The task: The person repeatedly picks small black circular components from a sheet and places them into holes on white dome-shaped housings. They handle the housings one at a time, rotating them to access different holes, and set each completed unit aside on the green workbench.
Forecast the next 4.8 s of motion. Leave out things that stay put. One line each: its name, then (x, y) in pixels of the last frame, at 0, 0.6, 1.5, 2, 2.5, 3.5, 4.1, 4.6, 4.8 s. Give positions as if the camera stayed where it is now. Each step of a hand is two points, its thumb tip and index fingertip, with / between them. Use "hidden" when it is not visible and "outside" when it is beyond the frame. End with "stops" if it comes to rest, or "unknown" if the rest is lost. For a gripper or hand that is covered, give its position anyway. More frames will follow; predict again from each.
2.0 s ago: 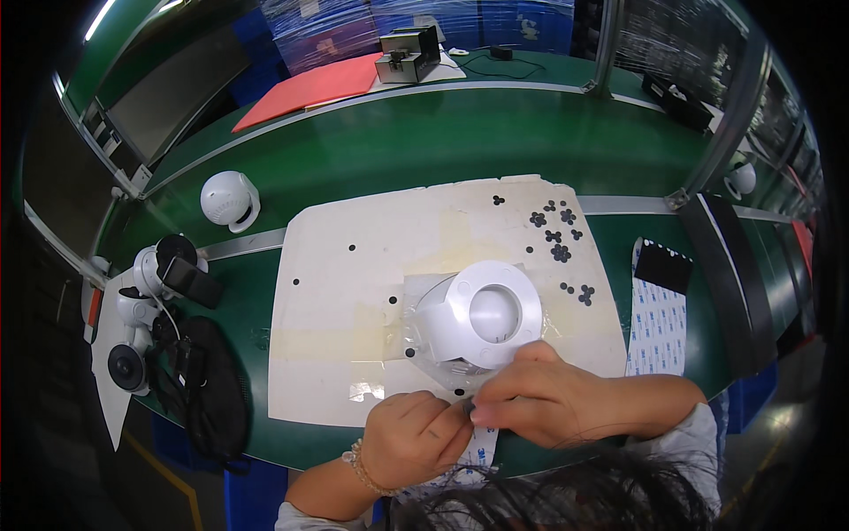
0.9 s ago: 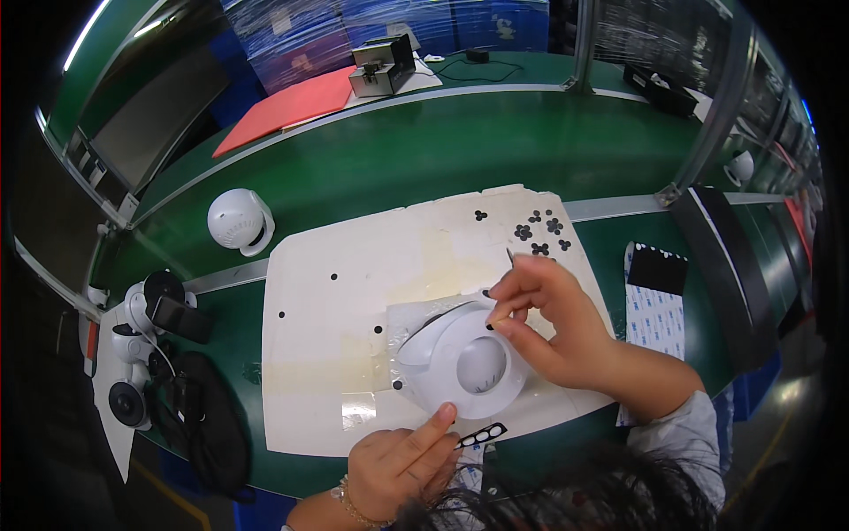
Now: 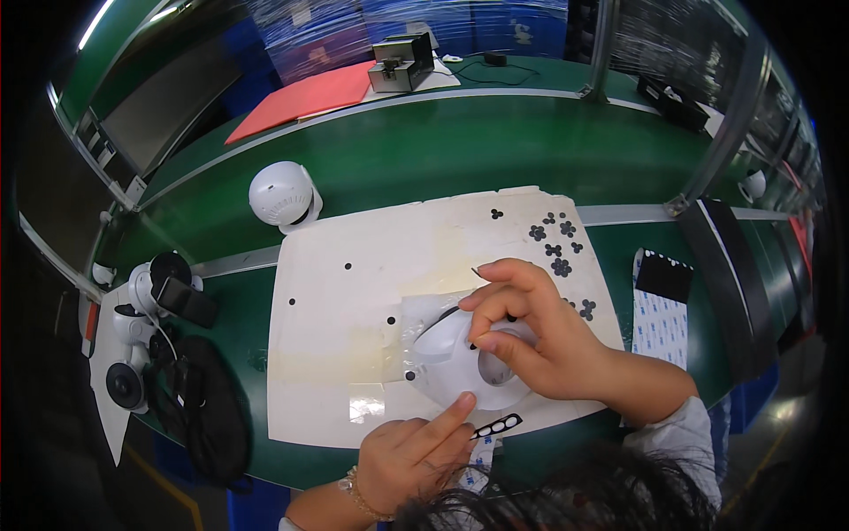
nearly empty adhesive pad sheet: (483, 449) (483, 447) (482, 445) (479, 448) (480, 449) (482, 469) stops
right hand: (487, 345)/(480, 272) (522, 334)/(525, 280) (540, 344)/(538, 311) unknown

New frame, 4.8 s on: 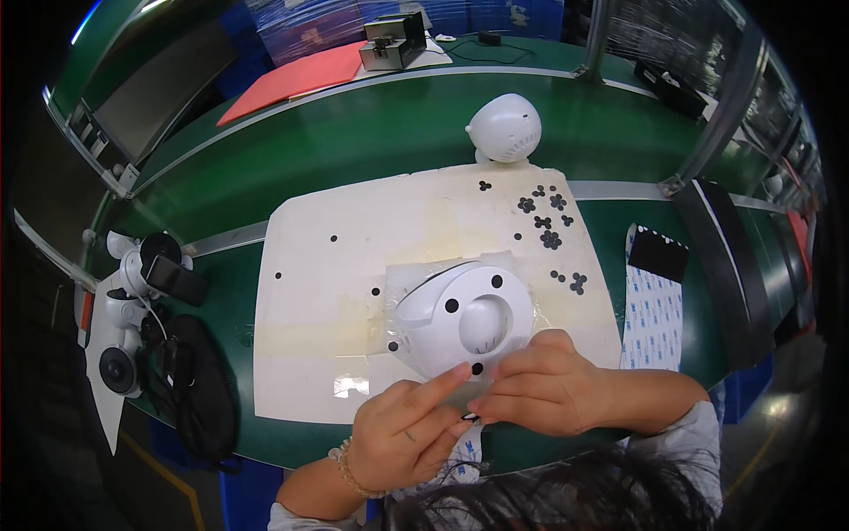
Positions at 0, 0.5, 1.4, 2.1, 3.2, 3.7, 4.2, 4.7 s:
white dome camera housing: (463, 319) (463, 320) (465, 321) (470, 317) (470, 315) (497, 125) (722, 177) (722, 177)
white dome camera housing: (504, 130) (504, 130) (504, 130) (504, 130) (504, 130) (504, 130) (653, 144) (640, 148)
nearly empty adhesive pad sheet: (466, 447) (469, 452) (467, 449) (459, 435) (458, 436) (469, 423) (473, 411) (478, 423)
left hand: (460, 419)/(450, 415) (469, 429)/(456, 424) (465, 427)/(458, 420) (455, 403)/(447, 399) (451, 401)/(445, 395) (456, 414)/(453, 402) (455, 420)/(449, 404) (478, 423)/(468, 399)
right hand: (498, 419)/(482, 401) (495, 428)/(497, 406) (507, 404)/(498, 400) (527, 346)/(522, 341) (527, 335)/(515, 303) (509, 176)/(500, 160) (597, 164)/(612, 166) (652, 137)/(656, 135)

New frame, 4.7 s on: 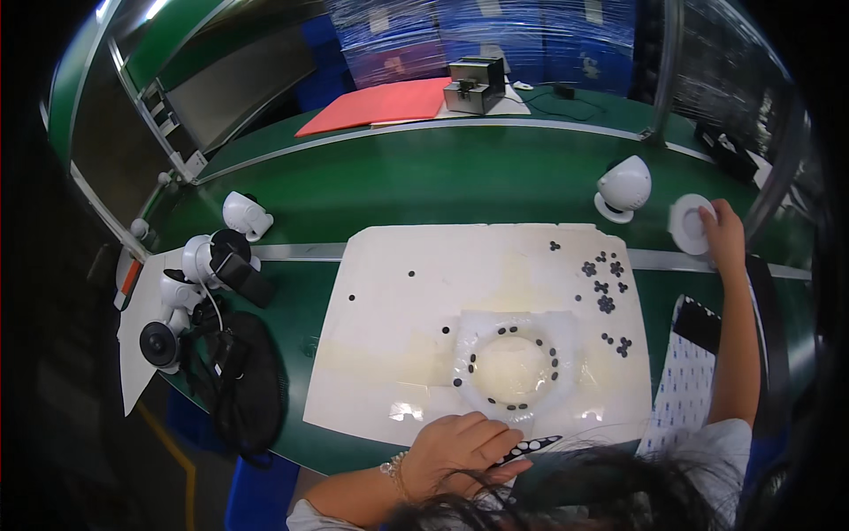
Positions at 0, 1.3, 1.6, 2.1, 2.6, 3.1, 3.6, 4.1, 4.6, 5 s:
white dome camera housing: (694, 223) (526, 357) stops
nearly empty adhesive pad sheet: (517, 458) hidden (682, 494) hidden hidden hidden hidden hidden hidden hidden
black and white adhesive pad sheet: (685, 372) (685, 372) (685, 372) (668, 370) (641, 527) (507, 520) (511, 464) (506, 451) (510, 463) (504, 463)
left hand: (517, 459)/(514, 436) (623, 480)/(661, 422) (639, 441)/(660, 417) (619, 480)/(640, 461) outside outside/(478, 500) (508, 463)/(508, 448) (487, 444)/(481, 435) (501, 449)/(501, 436) (506, 459)/(503, 444)
right hand: (705, 210)/(710, 207) (742, 499)/(749, 487) (692, 514)/(699, 508) (703, 328)/(723, 297) unknown

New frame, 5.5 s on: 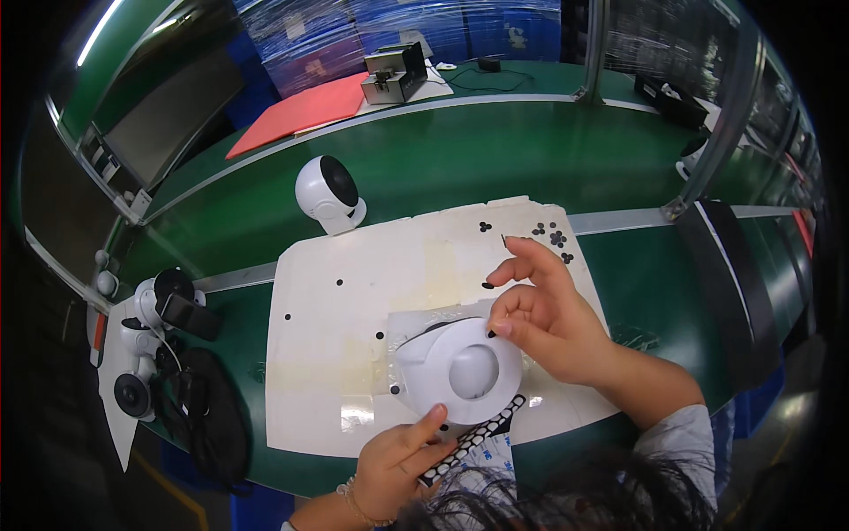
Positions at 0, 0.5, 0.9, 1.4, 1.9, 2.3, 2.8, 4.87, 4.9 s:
white dome camera housing: (462, 370) (462, 370) (452, 370) (445, 372) (448, 369) (445, 370) (450, 370) (451, 157) (455, 158)
black and white adhesive pad sheet: (478, 451) (478, 455) (478, 452) (478, 451) (479, 460) (479, 463) (481, 459) (498, 455) (498, 454)
left hand: (447, 471)/(446, 440) (443, 455)/(443, 437) (445, 469)/(453, 440) (451, 459)/(462, 435) (451, 460)/(459, 440) (453, 452)/(460, 439) (462, 448)/(463, 439) (466, 481)/(472, 451) (464, 482)/(470, 453)
right hand: (509, 329)/(501, 245) (508, 340)/(515, 269) (485, 348)/(492, 267) (467, 358)/(462, 281) (498, 405)/(493, 396) (482, 407)/(482, 401) (498, 418)/(485, 404) (460, 211)/(456, 197) (462, 211)/(459, 197)

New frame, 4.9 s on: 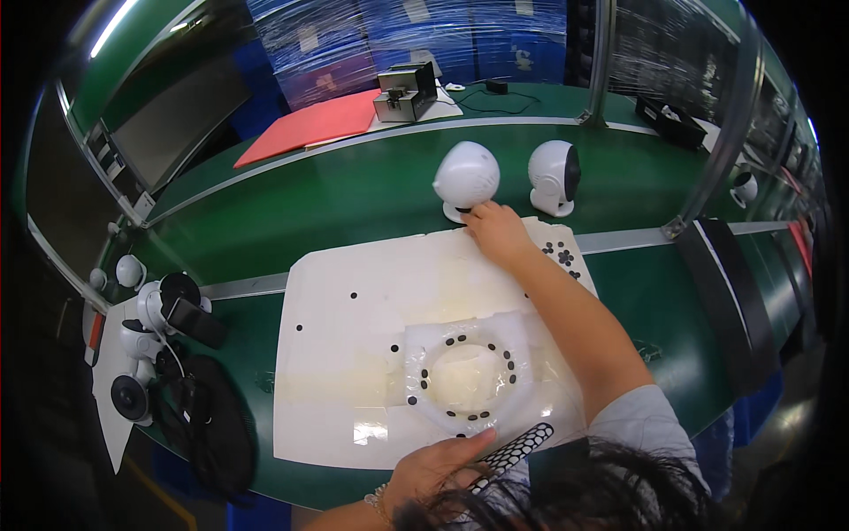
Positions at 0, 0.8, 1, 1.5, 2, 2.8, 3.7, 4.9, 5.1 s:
white dome camera housing: (466, 179) (669, 198) stops
white dome camera housing: (554, 177) (590, 192) (590, 210) (469, 395) (474, 364) (476, 373) stops
black and white adhesive pad sheet: (511, 462) (509, 458) (510, 468) (515, 475) (491, 469) (476, 469) (475, 469) (481, 467) (481, 465)
left hand: (477, 490)/(484, 462) (489, 464)/(490, 442) (493, 471)/(489, 453) (495, 475)/(489, 461) (470, 458)/(458, 451) (450, 455)/(435, 458) (446, 457)/(439, 453) (447, 457)/(443, 445) (450, 458)/(448, 444)
right hand: (470, 230)/(467, 217) (603, 186)/(602, 191) (632, 164)/(621, 190) (432, 372)/(454, 350) (497, 334)/(486, 304) (518, 433)/(511, 410) (513, 442)/(507, 422) (543, 411)/(522, 391) (543, 421)/(535, 384)

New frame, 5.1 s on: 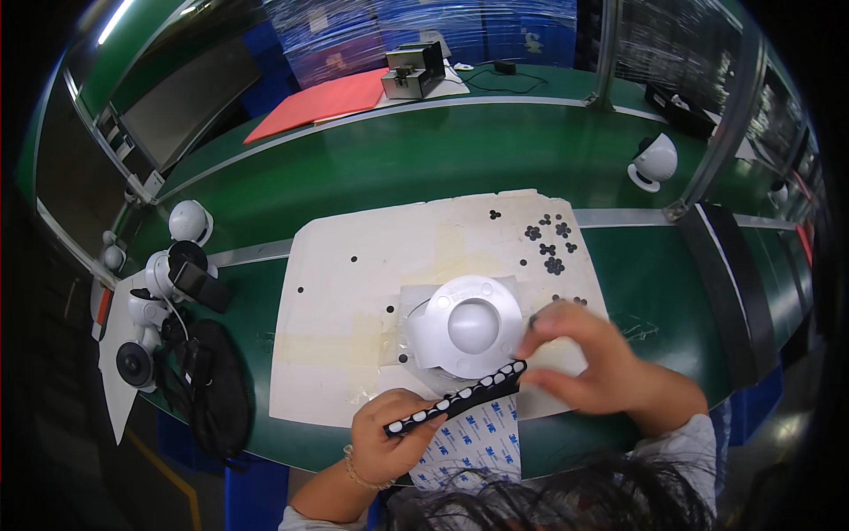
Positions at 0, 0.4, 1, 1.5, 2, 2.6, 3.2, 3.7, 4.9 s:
black and white adhesive pad sheet: (467, 427) (465, 440) (479, 428) (479, 428) (480, 428) (480, 425) (479, 433) (479, 432) (480, 439)
left hand: (437, 418)/(435, 403) (442, 425)/(443, 408) (451, 436)/(453, 411) (451, 433)/(453, 411) (456, 431)/(458, 407) (456, 431)/(459, 406) (449, 424)/(457, 403) (449, 421)/(456, 404) (453, 419)/(447, 380)
right hand: (528, 382)/(517, 336) (505, 419)/(471, 411) (509, 301)/(497, 228) (511, 305)/(493, 241) (476, 324)/(464, 249) (477, 322)/(460, 270) (488, 378)/(487, 373) (489, 379)/(488, 371) (492, 406)/(491, 396)

